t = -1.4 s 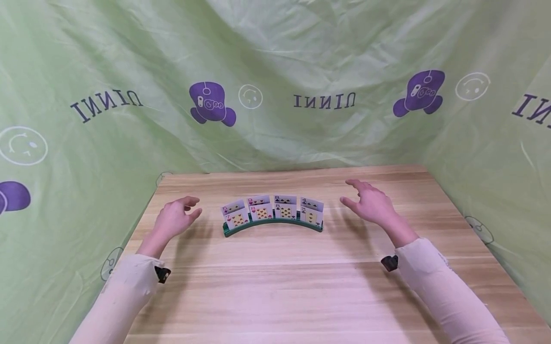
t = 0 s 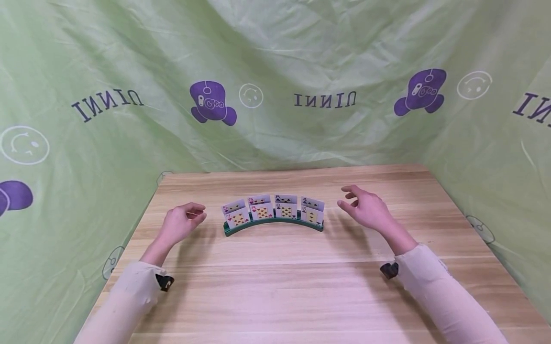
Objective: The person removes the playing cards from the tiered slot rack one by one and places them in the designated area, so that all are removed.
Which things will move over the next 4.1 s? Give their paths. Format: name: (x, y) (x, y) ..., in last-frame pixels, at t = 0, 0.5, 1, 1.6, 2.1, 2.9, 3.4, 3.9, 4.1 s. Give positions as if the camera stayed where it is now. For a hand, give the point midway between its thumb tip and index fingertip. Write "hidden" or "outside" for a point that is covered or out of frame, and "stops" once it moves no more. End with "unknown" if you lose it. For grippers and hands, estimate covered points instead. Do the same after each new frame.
left hand: (202, 212) (207, 217) (210, 220) (214, 225) (217, 228) (221, 229) stops
right hand: (342, 196) (341, 199) (341, 202) (340, 206) (337, 209) (332, 215) (328, 216) stops

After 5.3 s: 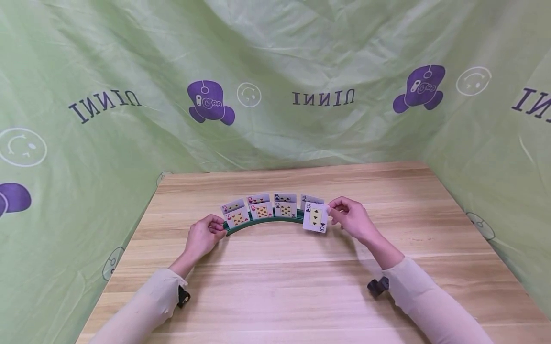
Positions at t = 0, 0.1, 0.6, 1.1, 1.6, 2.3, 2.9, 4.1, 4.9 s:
three of clubs playing card: (315, 217) (317, 218) (325, 225) (337, 225) (341, 219) (338, 208) (337, 206) (336, 211) (335, 213)
right hand: (329, 211) (330, 211) (335, 212) (346, 210) (351, 205) (346, 195) (346, 194) (349, 202) (346, 199)

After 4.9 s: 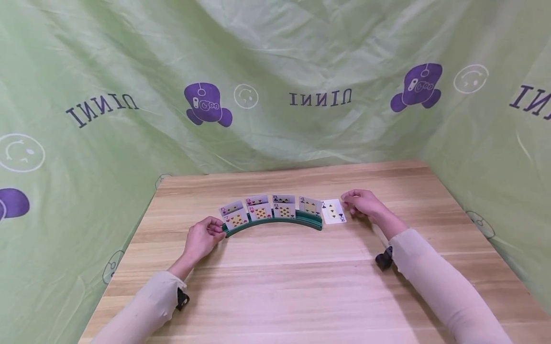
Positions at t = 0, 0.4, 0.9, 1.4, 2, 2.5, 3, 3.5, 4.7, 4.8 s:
four of clubs playing card: (310, 205) (310, 205) (310, 205) (310, 205) (310, 205) (310, 205) (310, 206) (310, 204) (322, 201) (324, 201)
right hand: (345, 199) (343, 199) (338, 201) (333, 203) (327, 205) (323, 206) (322, 206) (322, 204) (332, 192) (334, 191)

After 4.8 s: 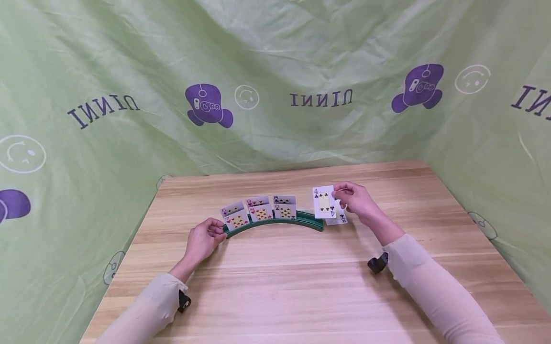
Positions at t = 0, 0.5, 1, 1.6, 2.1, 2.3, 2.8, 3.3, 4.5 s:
four of clubs playing card: (325, 202) (334, 201) (344, 201) (352, 204) (354, 206) (352, 208) stops
right hand: (335, 192) (343, 190) (352, 190) (361, 192) (362, 196) (361, 198) (362, 199) (359, 198) (342, 198)

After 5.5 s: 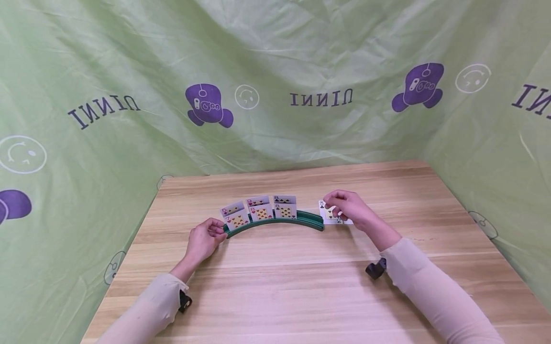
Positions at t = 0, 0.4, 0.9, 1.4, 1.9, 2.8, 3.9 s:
black ten playing card: (286, 212) (286, 212) (286, 212) (286, 212) (286, 212) (287, 211) (309, 217)
right hand: (327, 201) (319, 204) (310, 206) (302, 208) (296, 208) (298, 207) (317, 204)

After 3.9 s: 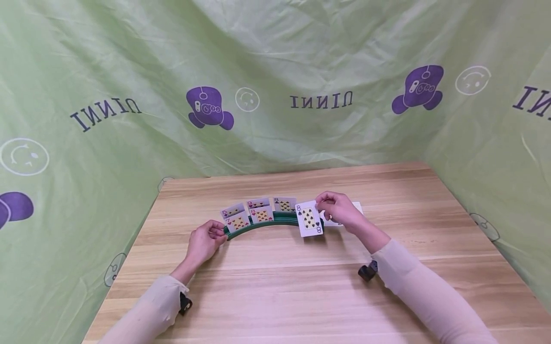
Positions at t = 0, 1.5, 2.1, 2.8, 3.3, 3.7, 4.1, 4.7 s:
black ten playing card: (309, 219) (345, 203) (358, 203) (372, 206) (372, 210) stops
right hand: (317, 206) (354, 191) (367, 191) (381, 192) (381, 197) (380, 197) (381, 197) (368, 194)

